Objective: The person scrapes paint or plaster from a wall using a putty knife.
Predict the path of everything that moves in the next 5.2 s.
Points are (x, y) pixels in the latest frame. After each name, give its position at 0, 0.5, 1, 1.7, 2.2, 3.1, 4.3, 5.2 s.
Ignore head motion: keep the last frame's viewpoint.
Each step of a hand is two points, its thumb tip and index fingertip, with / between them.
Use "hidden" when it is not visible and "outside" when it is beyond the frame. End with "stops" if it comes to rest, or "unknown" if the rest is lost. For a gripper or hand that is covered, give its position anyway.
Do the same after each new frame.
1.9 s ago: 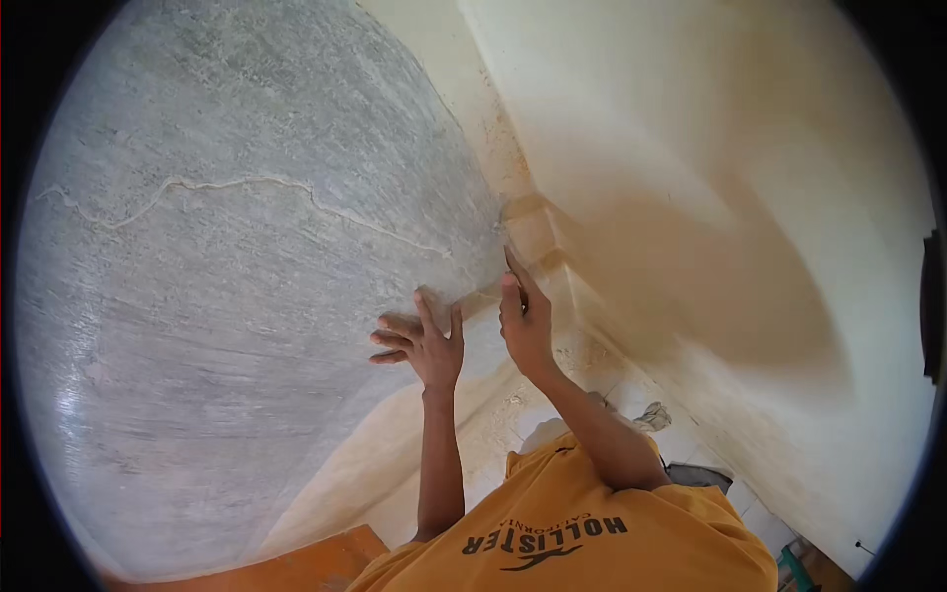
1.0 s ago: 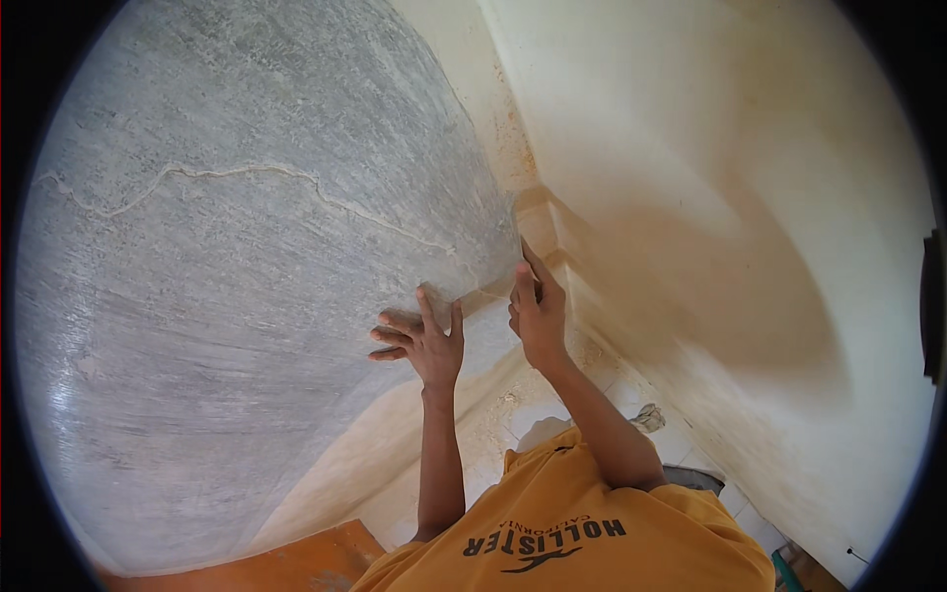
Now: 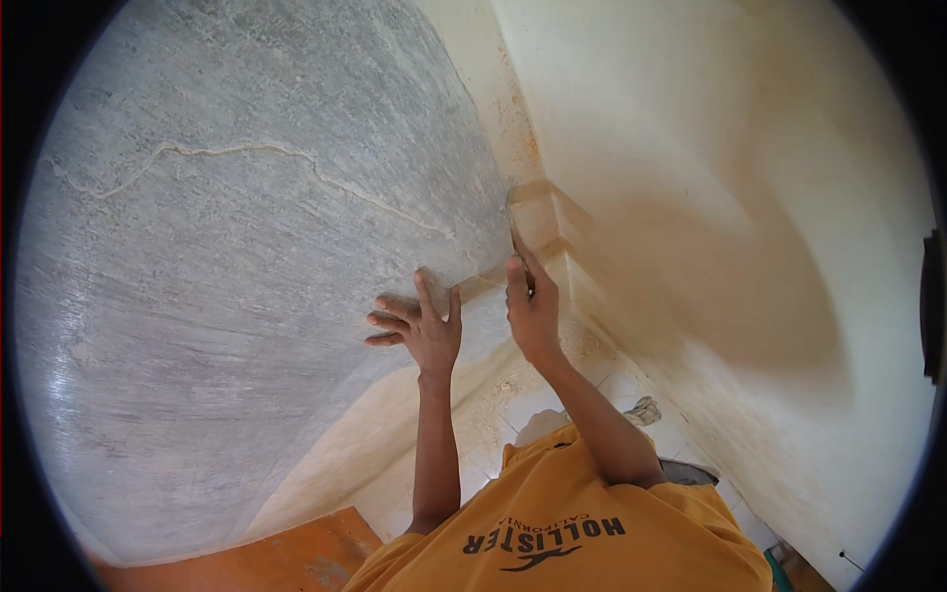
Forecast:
putty knife with green patterned handle: (518, 246) (526, 235) (528, 231) (516, 247) (520, 245) (514, 253) (525, 228) (539, 202)
right hand: (517, 258)/(519, 237) (521, 249)/(522, 230) (518, 250)/(516, 239) (508, 265)/(512, 244) (514, 258)/(515, 239) (509, 268)/(510, 248) (521, 243)/(525, 220) (530, 224)/(534, 206)

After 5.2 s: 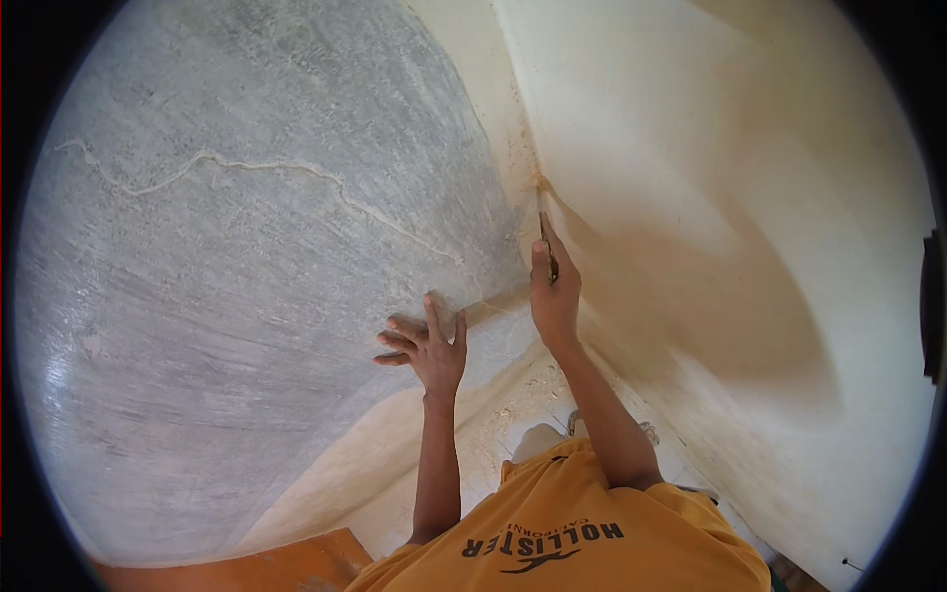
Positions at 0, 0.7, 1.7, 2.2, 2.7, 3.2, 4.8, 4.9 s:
putty knife with green patterned handle: (543, 232) (528, 225) (529, 193) (535, 267) (532, 223) (543, 253) (530, 217) (529, 215)
left hand: (462, 318)/(426, 297) (465, 315)/(438, 293) (463, 348)/(437, 321) (465, 313)/(413, 297) (462, 286)/(391, 297) unknown
right hand: (534, 253)/(538, 236) (523, 247)/(530, 208) (526, 220)/(530, 185) (538, 282)/(533, 251) (530, 242)/(531, 207) (546, 270)/(543, 240) (533, 251)/(531, 215) (533, 246)/(532, 211)

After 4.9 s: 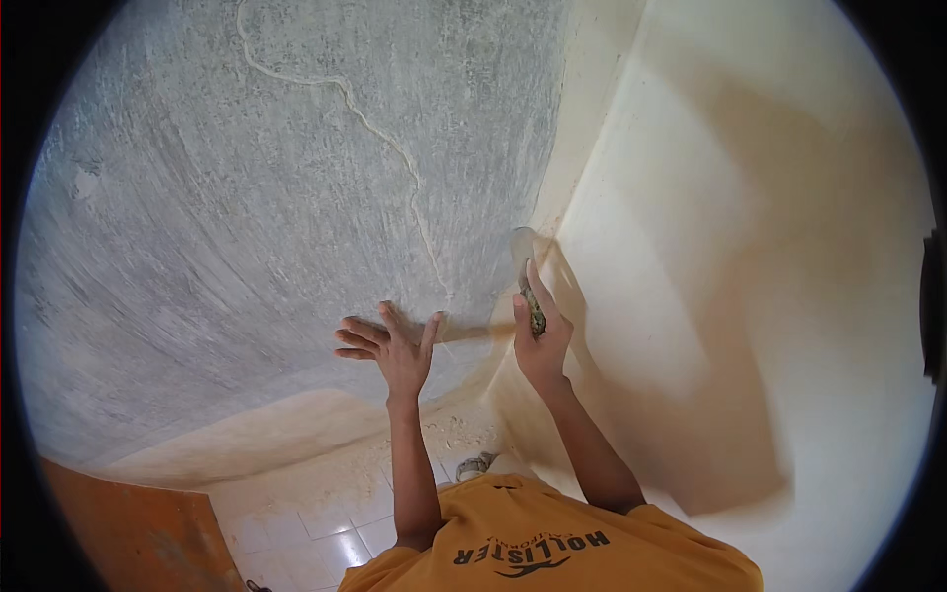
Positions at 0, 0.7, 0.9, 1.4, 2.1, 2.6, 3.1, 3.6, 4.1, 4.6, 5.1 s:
right hand: (519, 309)/(530, 279) (519, 311)/(531, 280) (521, 309)/(535, 276) (521, 306)/(537, 272) (529, 299)/(543, 265) (526, 299)/(540, 264) (528, 288)/(545, 251) (526, 303)/(542, 267) stops

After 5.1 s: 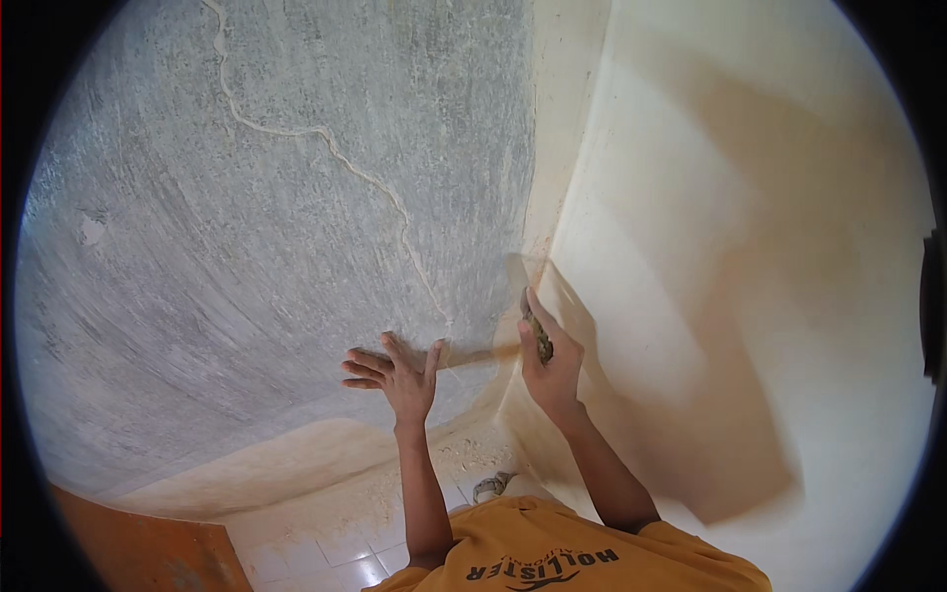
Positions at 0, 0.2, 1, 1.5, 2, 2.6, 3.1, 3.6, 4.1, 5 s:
putty knife with green patterned handle: (528, 308) (535, 283) (534, 293) (525, 299) (537, 285) (540, 278) (544, 276) (536, 289) (542, 276) (540, 267)
right hand: (527, 320)/(538, 287) (528, 311)/(539, 276) (528, 312)/(540, 277) (522, 313)/(536, 277) (529, 308)/(543, 273) (533, 303)/(546, 268) (535, 300)/(549, 263) (534, 300)/(544, 264) (536, 295)/(546, 257) (536, 285)/(547, 248)

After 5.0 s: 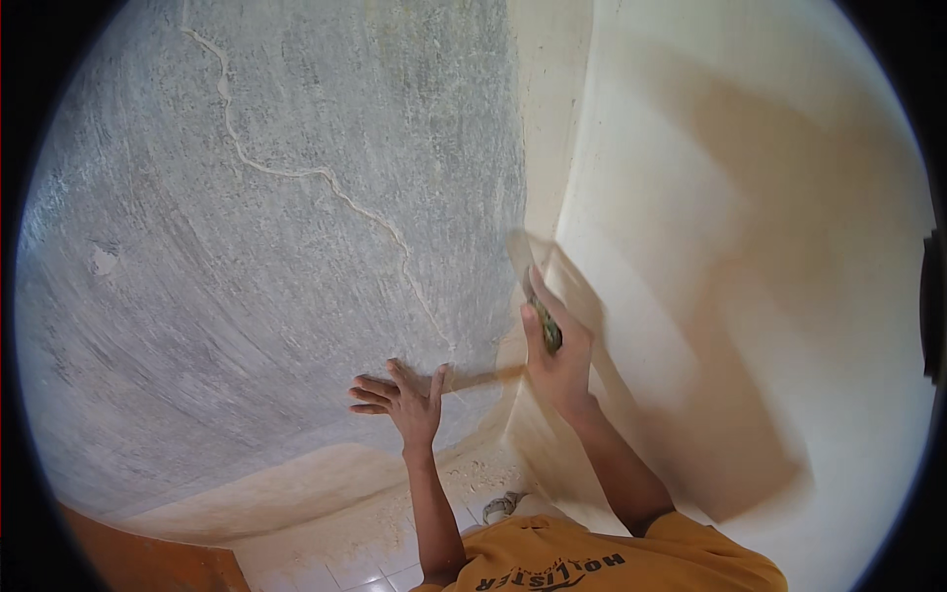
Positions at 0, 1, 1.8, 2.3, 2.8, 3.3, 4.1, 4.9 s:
putty knife with green patterned handle: (534, 290) (537, 298) (543, 271) (540, 287) (536, 301) (538, 288) (538, 275) (539, 288)
right hand: (531, 308)/(540, 272) (534, 315)/(542, 280) (539, 290)/(548, 250) (536, 304)/(544, 266) (534, 315)/(542, 278) (533, 305)/(543, 266) (532, 291)/(541, 251) (538, 300)/(545, 263)

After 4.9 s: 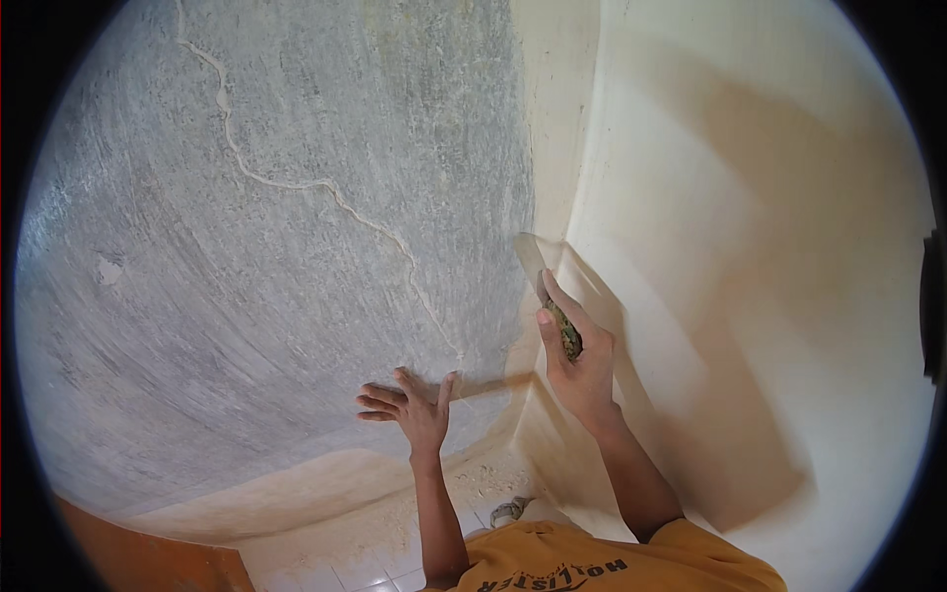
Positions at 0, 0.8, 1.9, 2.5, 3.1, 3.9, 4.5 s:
putty knife with green patterned handle: (547, 296) (546, 284) (554, 258) (553, 257) (554, 252) (474, 428) (473, 393)
right hand: (546, 309)/(554, 271) (544, 302)/(552, 262) (549, 282)/(558, 241) (548, 277)/(557, 237) (551, 273)/(561, 230) (492, 434)/(488, 385) (539, 324)/(547, 281)

